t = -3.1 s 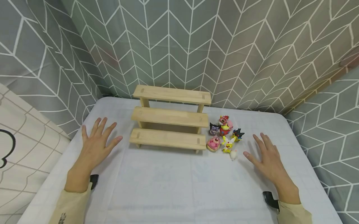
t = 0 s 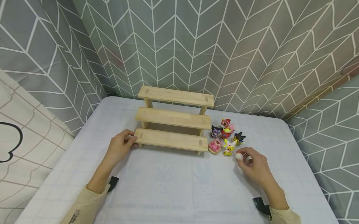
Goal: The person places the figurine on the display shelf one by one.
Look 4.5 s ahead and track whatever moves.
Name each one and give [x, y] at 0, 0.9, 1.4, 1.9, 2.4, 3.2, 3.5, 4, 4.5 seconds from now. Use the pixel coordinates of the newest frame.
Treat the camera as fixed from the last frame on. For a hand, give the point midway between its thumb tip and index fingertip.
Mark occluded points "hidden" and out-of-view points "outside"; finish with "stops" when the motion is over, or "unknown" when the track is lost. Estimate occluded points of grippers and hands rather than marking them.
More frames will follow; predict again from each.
small white chicken figurine: [240, 157] [246, 153] [245, 153] [242, 152] [237, 150] [220, 137] [210, 126] [190, 115] [176, 103]
right hand: [240, 158] [245, 150] [245, 149] [239, 151] [237, 149] [219, 138] [209, 127] [188, 116] [174, 103]

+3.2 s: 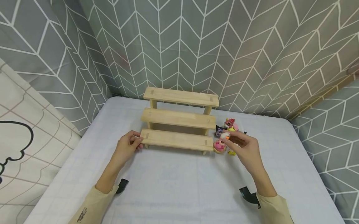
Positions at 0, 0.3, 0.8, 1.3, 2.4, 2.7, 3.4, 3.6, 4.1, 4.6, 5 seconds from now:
small white chicken figurine: [225, 137] [216, 126] [196, 115] [182, 103] [163, 93] [159, 91] stops
right hand: [224, 137] [214, 127] [194, 116] [179, 103] [160, 93] [156, 92] [156, 92] [156, 91] [161, 94] [174, 98] [188, 110]

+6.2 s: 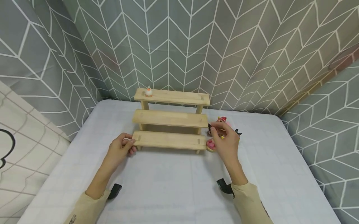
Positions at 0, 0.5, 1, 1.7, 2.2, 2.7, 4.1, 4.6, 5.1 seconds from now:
yellow Pikachu figurine with white hat: [225, 145] [225, 145] [225, 145] [227, 144] [225, 144] [225, 144] [226, 142] [224, 141] [223, 132]
right hand: [212, 126] [229, 136] [230, 139] [229, 143] [227, 145] [227, 146] [223, 145] [222, 144] [220, 136]

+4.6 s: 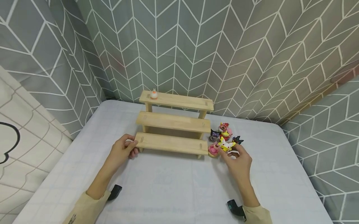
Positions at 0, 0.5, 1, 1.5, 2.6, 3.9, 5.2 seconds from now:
yellow Pikachu figurine with white hat: [227, 146] [226, 138] [219, 128] [207, 117] [188, 99] [177, 95] [177, 95]
right hand: [224, 149] [222, 142] [215, 131] [204, 119] [185, 101] [174, 96] [185, 107]

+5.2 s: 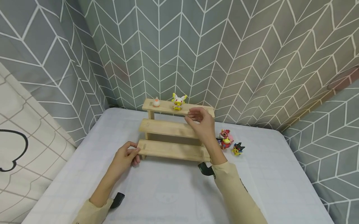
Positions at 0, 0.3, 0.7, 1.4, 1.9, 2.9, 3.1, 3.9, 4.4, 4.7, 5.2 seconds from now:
right hand: [187, 114] [189, 120] [190, 129] [206, 138] [226, 147] [218, 157] [216, 157] [217, 157] [216, 158] [217, 157] [220, 155]

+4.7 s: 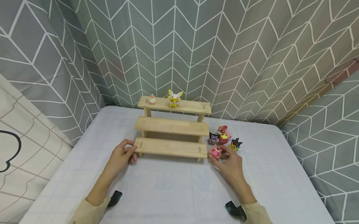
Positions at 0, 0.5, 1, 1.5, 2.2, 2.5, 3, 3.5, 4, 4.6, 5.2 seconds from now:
pink bear figurine on tan base: [215, 152] [218, 151] [216, 148] [211, 140] [208, 128] [206, 124] [202, 113] [199, 106] [196, 104] stops
right hand: [215, 153] [217, 152] [216, 149] [211, 141] [208, 130] [206, 125] [202, 114] [197, 107] [196, 104] [198, 107] [210, 115]

